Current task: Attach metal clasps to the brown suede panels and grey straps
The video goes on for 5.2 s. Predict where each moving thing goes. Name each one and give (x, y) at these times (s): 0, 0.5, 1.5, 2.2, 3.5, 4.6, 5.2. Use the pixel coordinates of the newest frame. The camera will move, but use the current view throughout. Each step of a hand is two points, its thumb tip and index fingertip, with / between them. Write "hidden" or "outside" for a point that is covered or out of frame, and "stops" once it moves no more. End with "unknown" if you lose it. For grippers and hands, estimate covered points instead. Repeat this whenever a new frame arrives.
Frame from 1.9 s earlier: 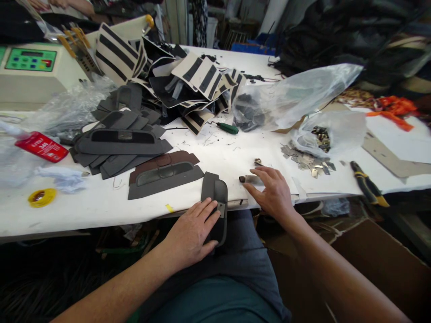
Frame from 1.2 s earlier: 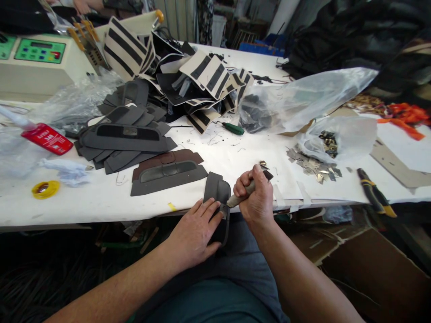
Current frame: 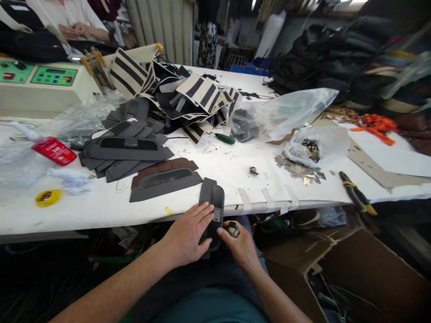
grey panel with metal clasp: (213, 212) (220, 243) (226, 228) (229, 228) (127, 128) stops
tape-wrapped metal hand tool: (232, 231) (244, 232) (233, 197) (228, 201) (268, 187) stops
brown suede panel with grey backing: (166, 183) (166, 183) (166, 183) (166, 183) (166, 183) (188, 180) (198, 190)
metal clasp: (254, 170) (254, 170) (254, 170) (254, 170) (254, 170) (258, 169) (239, 168)
left hand: (209, 238)/(217, 215) (215, 248)/(213, 246) (220, 212)/(221, 226) (223, 216)/(223, 226) (137, 128)/(127, 127) (182, 181)/(193, 186) (198, 198)/(203, 195)
right hand: (218, 227)/(224, 228) (244, 241)/(239, 241) (228, 181)/(233, 196) (220, 196)/(227, 209) (251, 178)/(252, 173) (255, 166)/(258, 168) (245, 158)/(240, 162)

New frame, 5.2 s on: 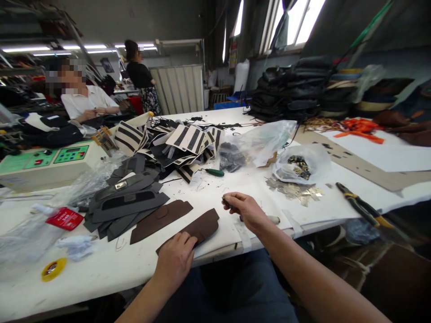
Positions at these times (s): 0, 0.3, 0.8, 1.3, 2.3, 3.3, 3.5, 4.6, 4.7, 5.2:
brown suede panel with grey backing: (191, 233) (189, 233) (189, 233) (189, 233) (189, 233) (189, 233) (189, 233) (195, 243) (198, 243) (197, 280)
metal clasp: (227, 203) (216, 231) (203, 258) (192, 267) (196, 265) (196, 279) (197, 274) (202, 258) (201, 260) (209, 286)
left hand: (189, 245)/(195, 240) (198, 253)/(196, 233) (201, 272)/(201, 257) (178, 277)/(191, 266) (184, 272)/(191, 262) (200, 281)/(194, 272) (197, 275)/(198, 271) (201, 288)/(199, 249) (198, 286)/(195, 248) (195, 288)/(195, 251)
right hand: (225, 198)/(223, 200) (218, 222)/(212, 227) (212, 258)/(210, 267) (196, 284)/(198, 264) (213, 270)/(206, 279) (202, 296)/(200, 290) (201, 277)/(204, 285) (201, 259)/(203, 264) (199, 263)/(201, 267) (211, 294)/(214, 303)

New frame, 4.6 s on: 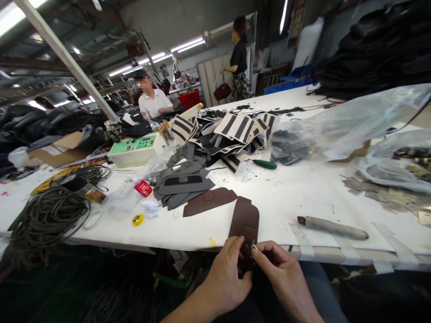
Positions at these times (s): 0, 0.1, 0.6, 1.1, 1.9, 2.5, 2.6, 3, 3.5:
brown suede panel with grey backing: (242, 233) (245, 233) (248, 267) (253, 274) (249, 267) (257, 274) (256, 276) (253, 283) (248, 286)
metal clasp: (251, 249) (249, 252) (260, 285) (277, 287) (260, 275) (266, 284) (264, 285) (265, 291) (264, 288)
left hand: (249, 278)/(247, 239) (245, 275)/(243, 237) (247, 275)/(249, 239) (241, 274)/(241, 269) (247, 281)/(256, 259) (250, 290)/(269, 269) (250, 290)/(271, 272) (254, 298)/(269, 289) (253, 298)/(250, 293)
right hand: (253, 250)/(254, 256) (251, 252)/(251, 257) (266, 287)/(270, 297) (279, 286)/(283, 294) (264, 281)/(265, 286) (268, 289)/(271, 301) (269, 292)/(272, 304) (268, 298)/(272, 307) (263, 297)/(269, 302)

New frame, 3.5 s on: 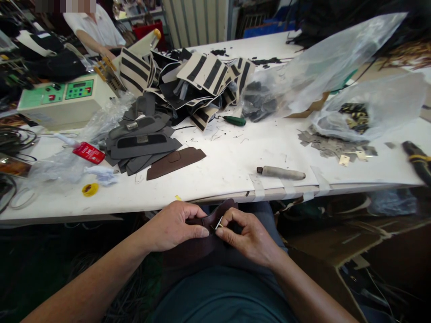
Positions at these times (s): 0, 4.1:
brown suede panel with grey backing: (207, 225) (238, 240)
left hand: (209, 232)/(208, 230) (214, 257)/(236, 247)
right hand: (218, 230)/(223, 232) (243, 247)/(244, 245)

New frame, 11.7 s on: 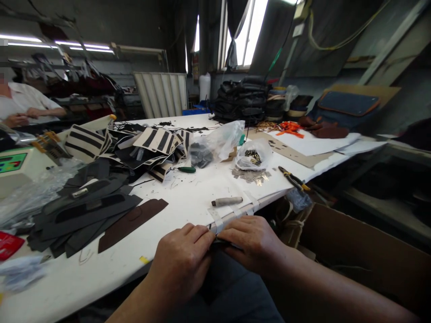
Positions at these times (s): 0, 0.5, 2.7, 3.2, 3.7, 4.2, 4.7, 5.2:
brown suede panel with grey backing: (216, 244) (215, 245) hidden hidden hidden (208, 237) (198, 238) (186, 236)
right hand: (219, 241)/(219, 238) (219, 245)/(222, 243) (206, 248)/(218, 240) (211, 248)/(220, 242) (215, 249)/(222, 246) (212, 239)/(217, 234) (204, 238)/(208, 238) (197, 231)/(195, 215)

